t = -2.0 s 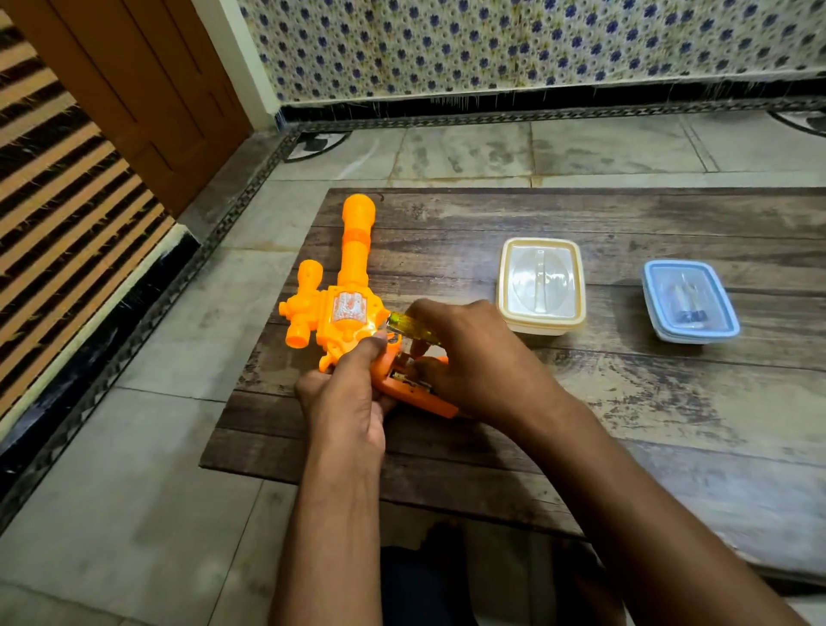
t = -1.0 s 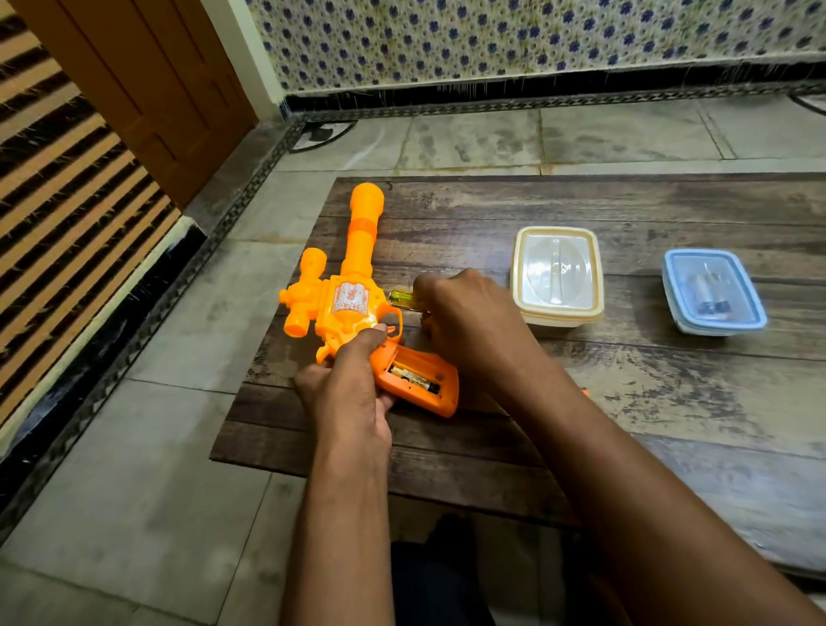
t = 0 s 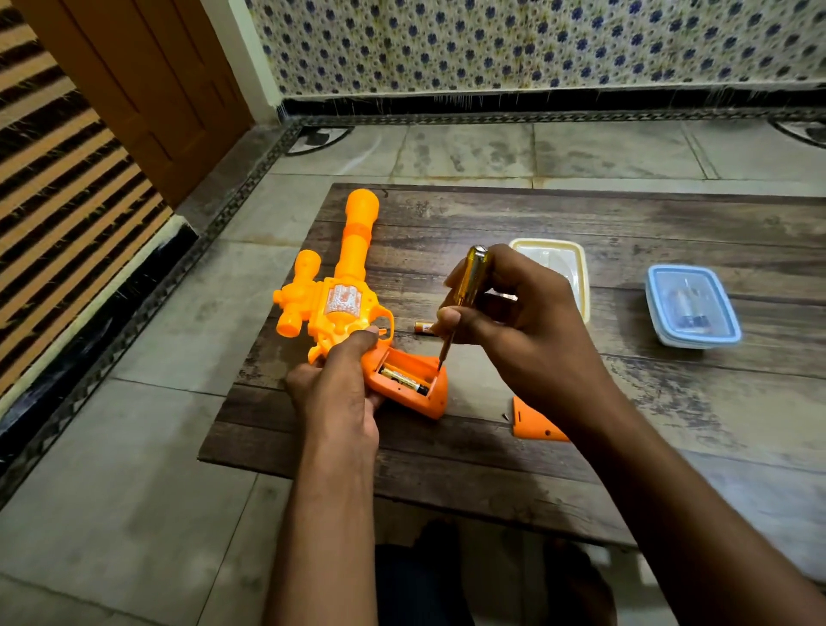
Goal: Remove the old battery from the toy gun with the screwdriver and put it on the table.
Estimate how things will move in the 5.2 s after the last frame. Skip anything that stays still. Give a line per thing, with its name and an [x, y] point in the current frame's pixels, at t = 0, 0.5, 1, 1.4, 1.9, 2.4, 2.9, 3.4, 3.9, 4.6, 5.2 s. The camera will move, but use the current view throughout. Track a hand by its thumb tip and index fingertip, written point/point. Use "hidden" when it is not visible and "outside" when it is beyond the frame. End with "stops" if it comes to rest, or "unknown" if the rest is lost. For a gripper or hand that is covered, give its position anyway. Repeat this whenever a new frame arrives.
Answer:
orange toy gun: [343, 307] [347, 305] [348, 306] [347, 305] [346, 308] [344, 305] [345, 307] [345, 307] [344, 306] [343, 305] [342, 260]
yellow screwdriver: [462, 299] [452, 319] [453, 322] [470, 333] [485, 306] [475, 324] [505, 297] [427, 363] [444, 296] [431, 289] [455, 324]
AA battery: [404, 381] [404, 381] [404, 381] [404, 381] [404, 381] [406, 378] [414, 378] [413, 377] [429, 309] stops
left hand: [385, 331]/[356, 331] [388, 329]/[354, 333] [387, 329]/[352, 332] [387, 330]/[354, 332] [386, 331]/[354, 331] [381, 331]/[350, 336] [384, 333]/[351, 332] [386, 332]/[354, 330] [387, 329]/[349, 332] [382, 328]/[346, 330] [382, 299]/[349, 292]
right hand: [444, 309]/[451, 289] [432, 336]/[454, 304] [436, 338]/[448, 293] [456, 344]/[473, 313] [467, 311]/[493, 280] [459, 334]/[482, 303] [488, 307]/[509, 263] [422, 385]/[410, 354] [460, 312]/[448, 303] [447, 304]/[447, 303] [428, 325]/[446, 338]

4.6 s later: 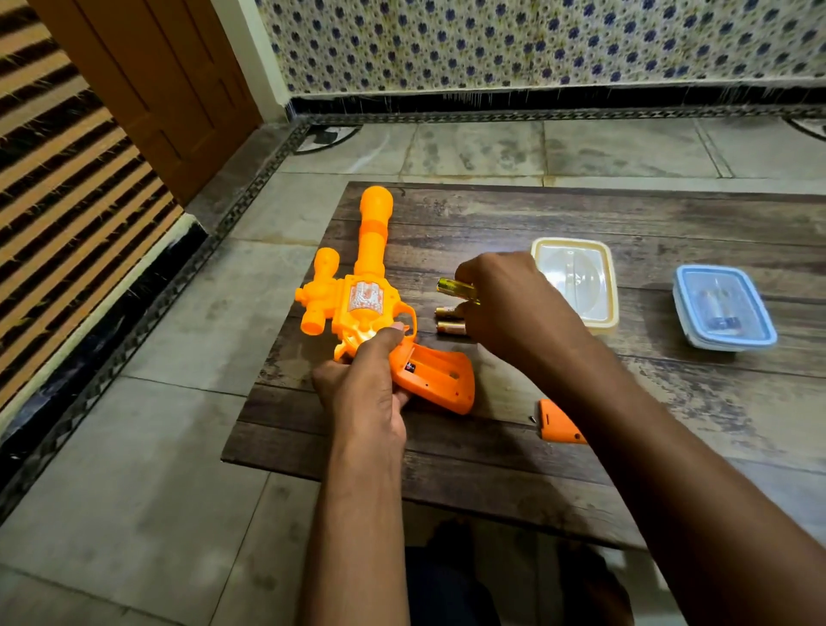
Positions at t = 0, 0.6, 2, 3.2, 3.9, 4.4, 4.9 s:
orange toy gun: [366, 305] [368, 259] [351, 273] [471, 229] [444, 226] [363, 248] [356, 273]
yellow screwdriver: [457, 289] [482, 325] hidden hidden hidden [413, 269] [413, 269]
AA battery: hidden hidden [416, 357] hidden hidden [460, 349] [453, 353]
left hand: [406, 328]/[369, 330] [408, 299]/[374, 291] [394, 299]/[361, 295] [503, 282]/[463, 272] [474, 272]/[437, 273] [367, 279]/[351, 281] [360, 306]/[349, 304]
right hand: [472, 304]/[473, 303] [456, 325]/[474, 339] [400, 257]/[398, 262] [477, 344]/[441, 332] [455, 355]/[435, 323] [478, 359]/[457, 336] [450, 358]/[454, 358]

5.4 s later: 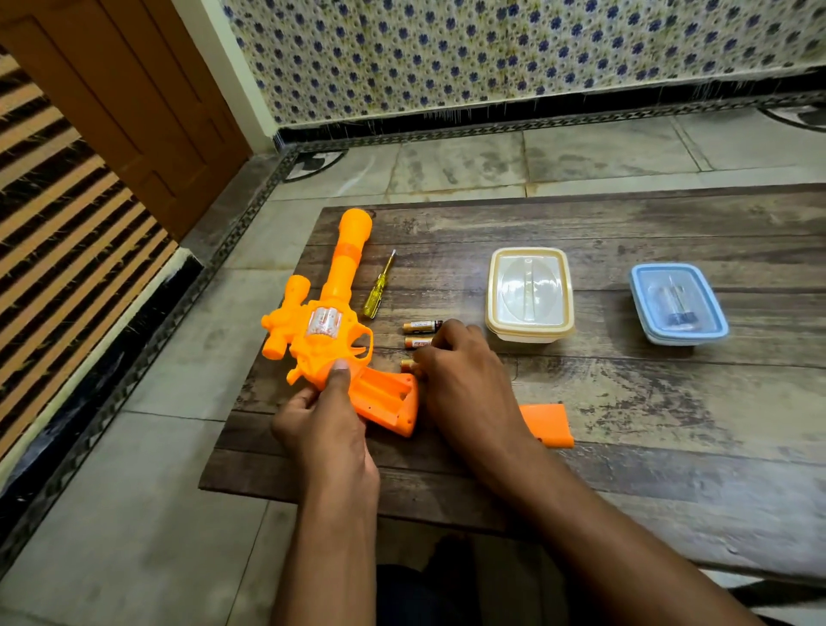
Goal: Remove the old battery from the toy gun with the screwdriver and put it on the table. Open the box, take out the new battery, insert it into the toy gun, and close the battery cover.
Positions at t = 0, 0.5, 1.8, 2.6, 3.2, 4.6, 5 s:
AA battery: [412, 365] [414, 358] [439, 349] stops
white plastic container: [529, 302] [529, 302] [530, 287] [487, 281] [492, 265] [475, 264] [482, 264]
clear lid with cream rim: [530, 289] [530, 289] [529, 275] [491, 255] [503, 237] [492, 238] [496, 241]
left hand: [349, 358]/[342, 360] [335, 359]/[339, 388] [507, 299]/[506, 283] [456, 253]/[493, 250] [490, 246]/[488, 236] [460, 241]/[486, 243] [465, 239]/[491, 243]
right hand: [412, 363]/[427, 363] [432, 370]/[432, 363] [545, 326]/[537, 318] [538, 290]/[537, 271] [550, 274]/[542, 248] [554, 302]/[527, 258] [557, 309]/[531, 258]

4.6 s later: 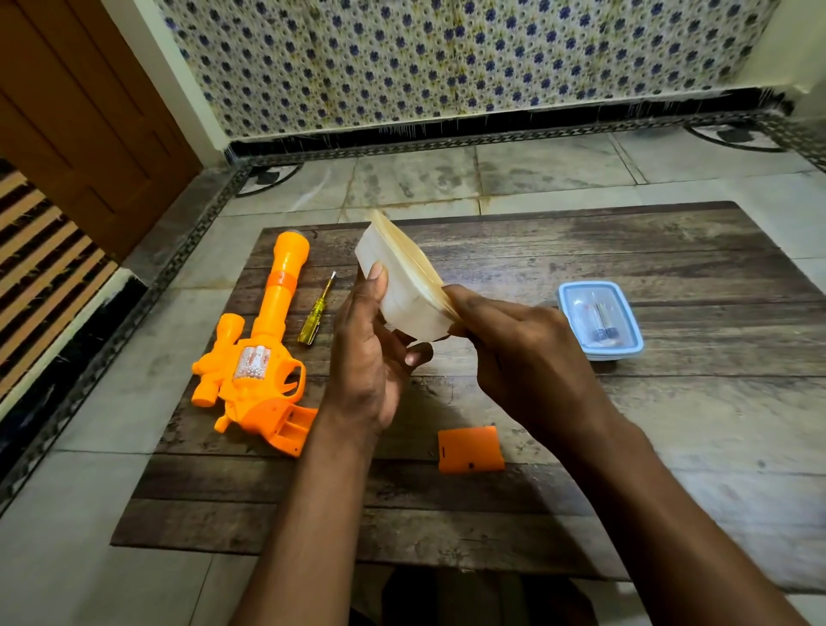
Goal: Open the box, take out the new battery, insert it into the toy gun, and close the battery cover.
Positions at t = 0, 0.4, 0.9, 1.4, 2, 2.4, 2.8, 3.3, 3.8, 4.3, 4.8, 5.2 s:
AA battery: [355, 385] [355, 385] [355, 385] [355, 385] [355, 385] [355, 385] [355, 385] [355, 385] [355, 385] [371, 367] hidden hidden
white plastic container: [401, 290] [408, 290] [403, 295] [402, 304] [395, 297] [390, 292] [376, 289] [434, 297] [475, 339] [463, 341] stops
clear lid with cream rim: [417, 265] [421, 267] [413, 272] [443, 265] [482, 212] [472, 230] [465, 244] [460, 253] stops
left hand: [382, 269]/[412, 269] [387, 267]/[417, 269] [382, 271]/[414, 276] [364, 280]/[407, 284] [354, 276]/[406, 284] [349, 273]/[402, 280] [334, 275]/[386, 277] [389, 281]/[440, 284] [360, 335]/[376, 290] [361, 375]/[378, 323] [425, 354]/[407, 323] [404, 328]/[399, 320]
right hand: [479, 326]/[447, 285] [483, 333]/[453, 285] [474, 341]/[438, 296] [511, 297]/[497, 268] [514, 211]/[506, 207] [459, 248]/[445, 243] [428, 266]/[428, 271] [463, 267]/[466, 271] [510, 306]/[509, 282] [492, 307]/[497, 283] [497, 320]/[499, 301] [495, 324]/[497, 301]

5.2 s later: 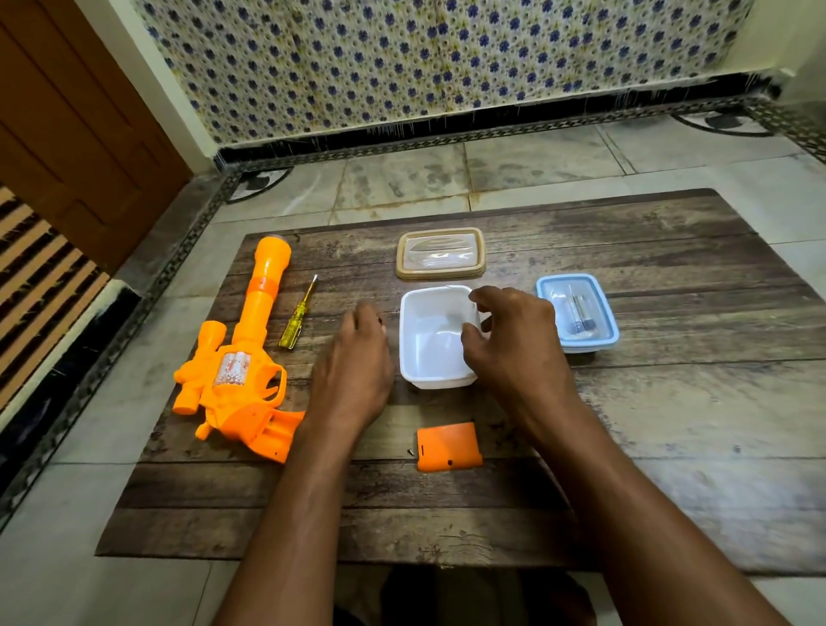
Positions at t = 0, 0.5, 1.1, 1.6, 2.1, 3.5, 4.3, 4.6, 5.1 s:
clear lid with cream rim: [440, 253] [440, 253] [440, 253] [440, 253] [440, 253] [427, 324] [433, 323] [451, 331] [426, 324]
left hand: [382, 328]/[377, 321] [447, 340]/[465, 327] [442, 336]/[460, 331] [441, 333]/[446, 320] [402, 319]/[400, 305] [397, 313]/[393, 310] [388, 272]/[412, 326] [411, 279]/[432, 325] [375, 262]/[403, 300]
right hand: [472, 322]/[474, 298] [474, 321]/[474, 294] [474, 322]/[471, 295] [470, 321]/[471, 294] [473, 279]/[449, 241] [431, 320]/[462, 303] [468, 262]/[460, 314] [486, 251]/[494, 314] [439, 280]/[449, 315]

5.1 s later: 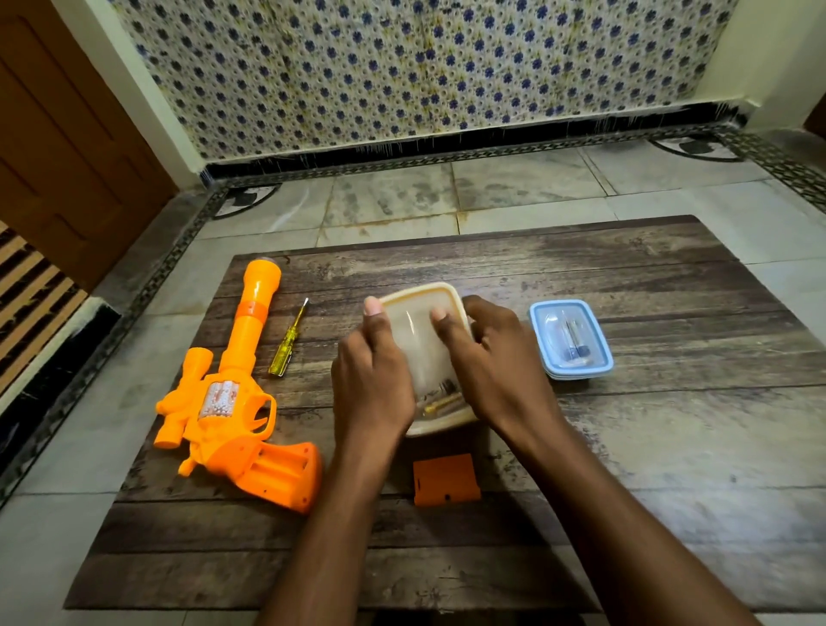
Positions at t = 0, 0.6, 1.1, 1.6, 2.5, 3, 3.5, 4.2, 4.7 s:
white plastic container: [426, 365] [434, 309] [436, 297] [447, 293] stops
clear lid with cream rim: [423, 355] [435, 299] [436, 286] [445, 282] stops
small plastic battery box: [570, 346] [570, 346] [570, 346] [560, 338] [418, 328] [397, 328] [398, 330] [418, 348] [426, 346]
blue lid: [572, 337] [572, 337] [572, 337] [561, 326] [415, 308] [400, 301] [398, 306] [473, 280] [536, 300]
left hand: [371, 292]/[398, 328] [423, 343]/[401, 314] [428, 339]/[414, 300] [418, 336]/[400, 296] [389, 306]/[410, 299] [375, 298]/[388, 299] [358, 296]/[392, 305] [392, 316]/[435, 333] [401, 317]/[447, 329]
right hand: [436, 310]/[446, 344] [453, 320]/[451, 305] [466, 317]/[460, 296] [543, 366]/[554, 327] [436, 345]/[427, 307] [427, 324]/[416, 305] [462, 344]/[424, 312] [528, 283]/[513, 271] [583, 309]/[562, 294]

